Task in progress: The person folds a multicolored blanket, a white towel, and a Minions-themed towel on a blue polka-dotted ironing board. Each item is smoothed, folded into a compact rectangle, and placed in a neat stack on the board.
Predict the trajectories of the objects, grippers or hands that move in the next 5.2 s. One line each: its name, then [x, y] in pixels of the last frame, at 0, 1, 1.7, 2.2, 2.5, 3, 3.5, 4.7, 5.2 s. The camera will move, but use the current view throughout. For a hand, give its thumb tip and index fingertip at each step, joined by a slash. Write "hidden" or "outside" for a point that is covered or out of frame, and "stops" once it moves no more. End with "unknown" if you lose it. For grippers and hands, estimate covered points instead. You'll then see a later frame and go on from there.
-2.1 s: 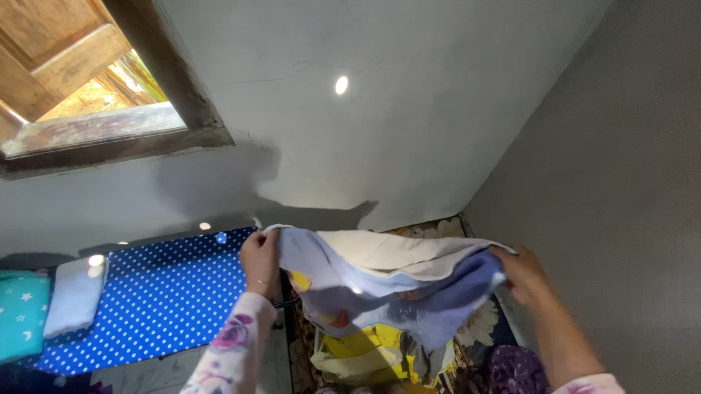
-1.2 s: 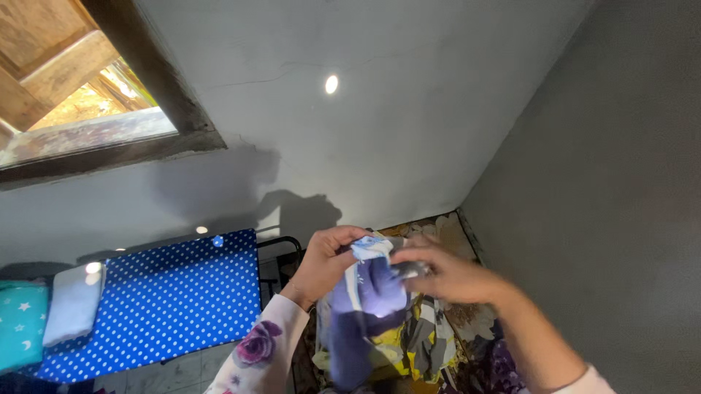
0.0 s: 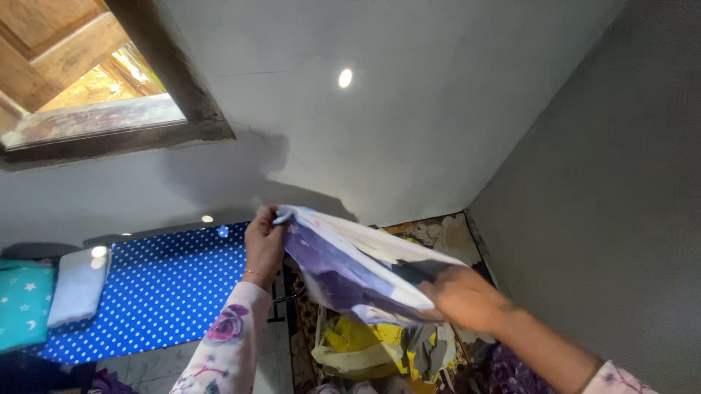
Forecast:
Minions-print blue towel: [361, 268] [373, 227] [240, 222] [201, 265] [220, 279] [223, 278] [224, 279] [233, 288] [225, 279]
left hand: [284, 221]/[289, 209] [301, 184]/[288, 183] [190, 161]/[185, 150] [124, 220]/[111, 206] [134, 249]/[126, 243] [154, 300]/[143, 293] [160, 275]/[157, 264] [259, 276]/[252, 256] [275, 274]/[264, 256]
right hand: [432, 302]/[431, 293] [437, 248]/[432, 224] [265, 268]/[276, 243] [126, 319]/[128, 301] [125, 353]/[121, 326] [197, 265]/[199, 256] [192, 241]/[196, 234] [320, 261]/[345, 251] [325, 250]/[337, 257]

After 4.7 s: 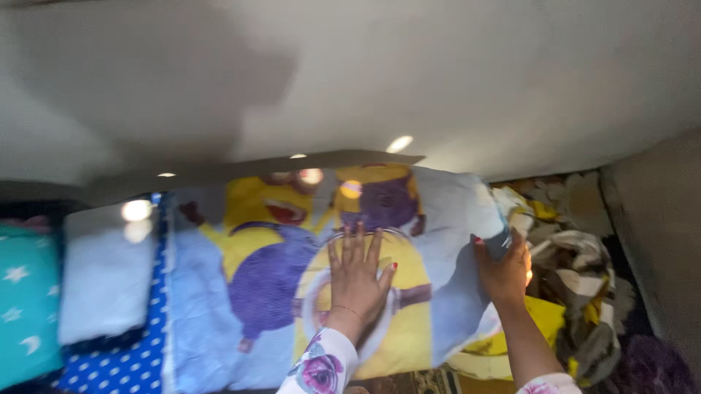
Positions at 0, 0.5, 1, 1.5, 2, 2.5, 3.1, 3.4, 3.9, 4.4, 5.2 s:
Minions-print blue towel: [334, 274] [327, 262] [338, 270] [348, 274] [349, 269] [352, 262] [355, 262] [343, 245] [339, 246] [346, 238] [339, 249]
left hand: [389, 263]/[372, 227] [415, 262]/[392, 228] [433, 280]/[423, 239] [400, 386]/[390, 297] [297, 348]/[311, 319] [231, 356]/[254, 312] [201, 324]/[210, 293] [192, 239]/[190, 220] [179, 223]/[155, 221] [183, 239]/[157, 224] [439, 263]/[424, 222]
right hand: [475, 243]/[514, 229] [490, 226]/[502, 238] [494, 276]/[490, 279] [518, 281]/[514, 276] [531, 304]/[531, 277] [527, 288]/[512, 278] [560, 249]/[544, 239] [483, 196]/[483, 177] [467, 209]/[491, 208] [499, 199]/[522, 202] [474, 252]/[463, 251]

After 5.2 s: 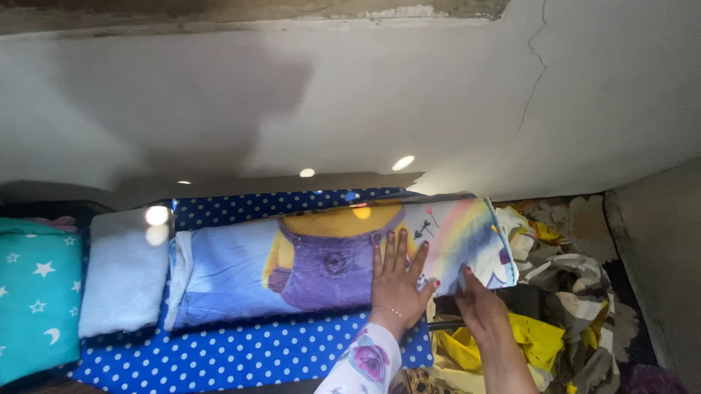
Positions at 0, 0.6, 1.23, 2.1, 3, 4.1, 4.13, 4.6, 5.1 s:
Minions-print blue towel: [342, 260] [342, 257] [299, 260] [250, 248] [265, 261] [144, 254] [142, 254] [138, 250] [102, 272]
left hand: [438, 280]/[425, 239] [379, 224]/[395, 219] [328, 258]/[312, 227] [230, 257]/[236, 233] [206, 255]/[181, 260] [60, 260]/[51, 227] [64, 260]/[55, 228] [70, 253]/[62, 228] [113, 218]/[117, 199]
right hand: [473, 270]/[463, 269] [457, 254]/[468, 238] [334, 315]/[335, 261] [225, 294]/[247, 247] [274, 255]/[295, 251] [129, 254]/[162, 218] [120, 258]/[147, 221] [93, 268]/[102, 231] [170, 223]/[178, 204]

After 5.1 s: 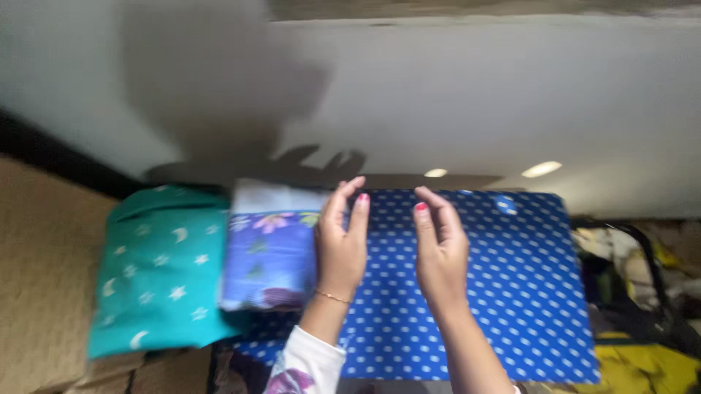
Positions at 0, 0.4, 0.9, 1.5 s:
left hand: [363, 199]/[361, 182] [690, 258]/[685, 234] outside [590, 325]/[579, 314]
right hand: [420, 209]/[415, 192] outside outside [661, 342]/[651, 337]

